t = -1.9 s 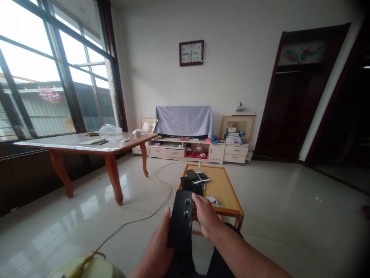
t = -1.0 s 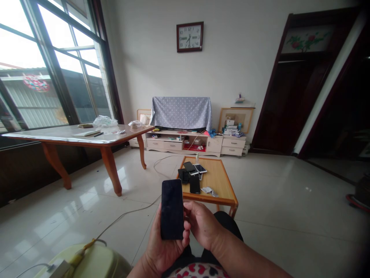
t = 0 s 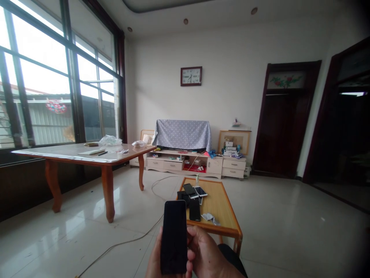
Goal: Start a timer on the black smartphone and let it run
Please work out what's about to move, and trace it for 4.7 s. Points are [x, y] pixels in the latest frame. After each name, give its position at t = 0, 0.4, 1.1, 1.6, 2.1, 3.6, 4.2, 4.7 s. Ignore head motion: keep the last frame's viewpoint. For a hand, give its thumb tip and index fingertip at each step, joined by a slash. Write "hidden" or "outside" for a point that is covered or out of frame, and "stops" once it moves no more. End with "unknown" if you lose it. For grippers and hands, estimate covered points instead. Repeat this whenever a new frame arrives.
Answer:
black smartphone: [174, 236] [176, 236] [177, 236] [177, 237] [176, 236] [187, 237] [187, 239] [187, 240]
left hand: [171, 231]/[189, 243] [171, 233]/[191, 240] [171, 235]/[185, 235] [171, 234]/[191, 239] [169, 234]/[188, 235] [182, 244]/[189, 240] [189, 255]/[189, 237] [189, 255]/[189, 238]
right hand: [188, 228]/[186, 245] [190, 229]/[188, 243] [179, 245]/[177, 233] [189, 222]/[186, 241] [186, 229]/[181, 235] [196, 207]/[191, 212] stops

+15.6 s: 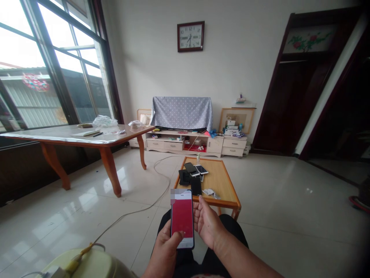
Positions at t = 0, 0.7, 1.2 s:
right hand: [200, 196]/[189, 204] [196, 199]/[185, 207] [194, 201]/[183, 207]

